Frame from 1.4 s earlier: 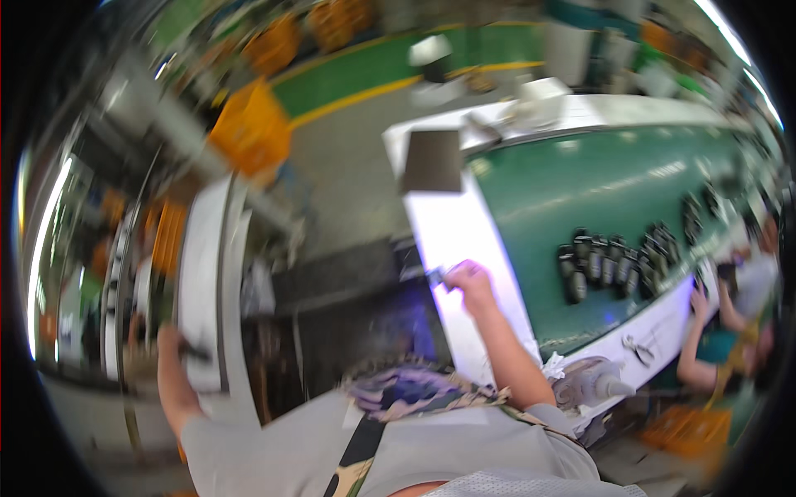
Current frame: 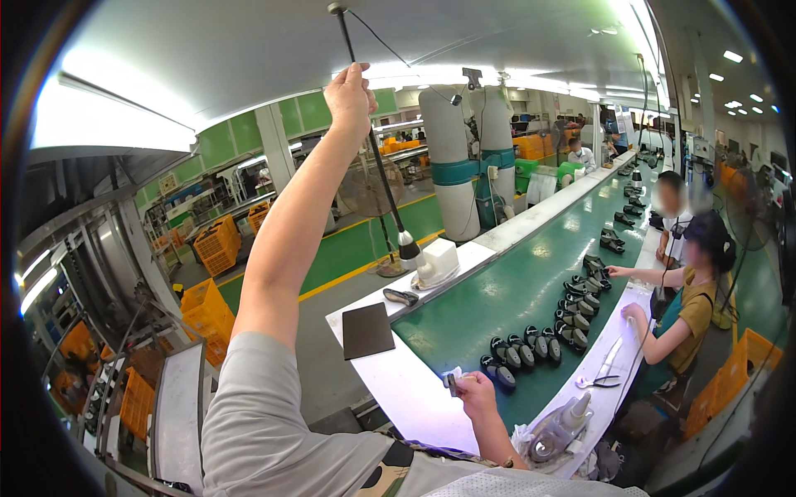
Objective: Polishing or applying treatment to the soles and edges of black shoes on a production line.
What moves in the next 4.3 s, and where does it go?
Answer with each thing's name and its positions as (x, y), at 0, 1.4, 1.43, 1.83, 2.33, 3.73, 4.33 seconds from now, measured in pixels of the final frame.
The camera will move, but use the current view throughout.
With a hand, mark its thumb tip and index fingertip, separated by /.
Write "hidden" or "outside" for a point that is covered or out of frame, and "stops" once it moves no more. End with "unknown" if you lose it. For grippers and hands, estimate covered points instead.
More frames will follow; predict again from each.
small brush wrapped in white cloth: (454, 383) (497, 406) (499, 407) (506, 419) (508, 392) (430, 357) (388, 390)
glossy black shoe: (498, 372) (498, 372) (498, 372) (488, 386) (445, 377) (411, 399) (369, 391)
left hand: (358, 65)/(369, 67) (431, 249)/(435, 238) (431, 249)/(435, 238) (505, 379)/(492, 391) (442, 388)/(451, 380) (402, 417)/(415, 396) (366, 387)/(376, 388)
right hand: (460, 381)/(466, 379) (502, 406)/(510, 407) (503, 407)/(510, 408) (510, 419)/(518, 422) (510, 391)/(517, 392) (432, 361)/(440, 357) (394, 393)/(401, 386)

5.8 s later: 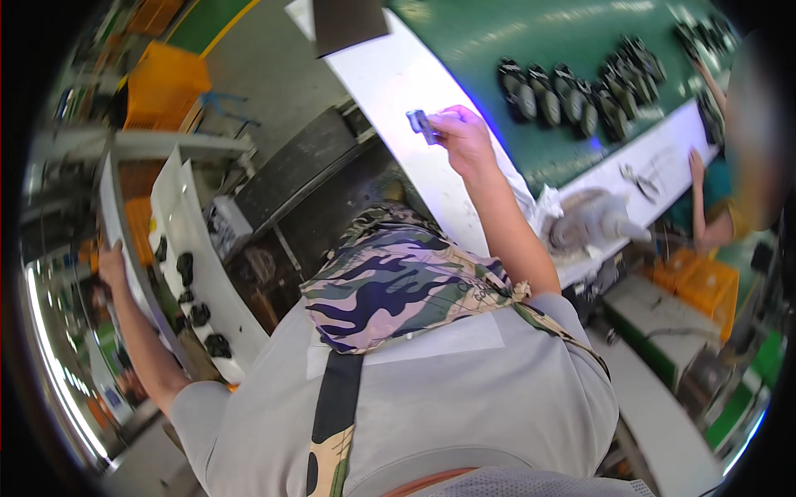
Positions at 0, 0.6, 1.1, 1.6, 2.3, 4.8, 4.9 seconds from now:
small brush wrapped in white cloth: (423, 124) (553, 220) (564, 138) (481, 66) (479, 47) (414, 121) (430, 123)
glossy black shoe: (516, 89) (515, 97) (480, 57) (415, 80) (431, 108) (88, 310) (86, 300)
left hand: (118, 238)/(108, 238) (536, 103)/(513, 102) (474, 67)/(492, 56) (427, 83)/(437, 52) (407, 134)/(428, 110) (68, 291)/(68, 290) (77, 258)/(68, 261)
right hand: (433, 117)/(441, 117) (559, 219)/(564, 226) (570, 140)/(576, 147) (485, 66)/(496, 67) (485, 57)/(502, 57) (424, 113)/(426, 109) (445, 116)/(450, 116)

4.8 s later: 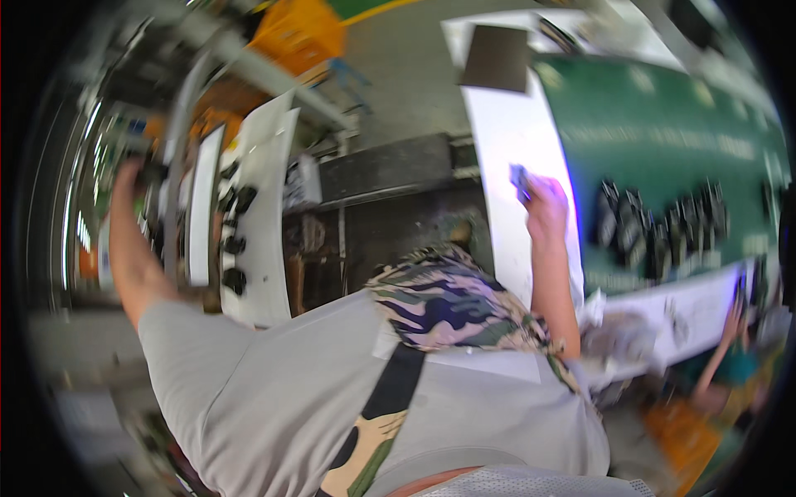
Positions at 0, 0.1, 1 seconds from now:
small brush wrapped in white cloth: (521, 183) (533, 191) (575, 347)
left hand: (140, 147)/(141, 146) (165, 127)/(155, 124) (598, 209)/(601, 213)
right hand: (533, 179)/(535, 177) (548, 191)/(552, 193) (583, 351)/(582, 356)

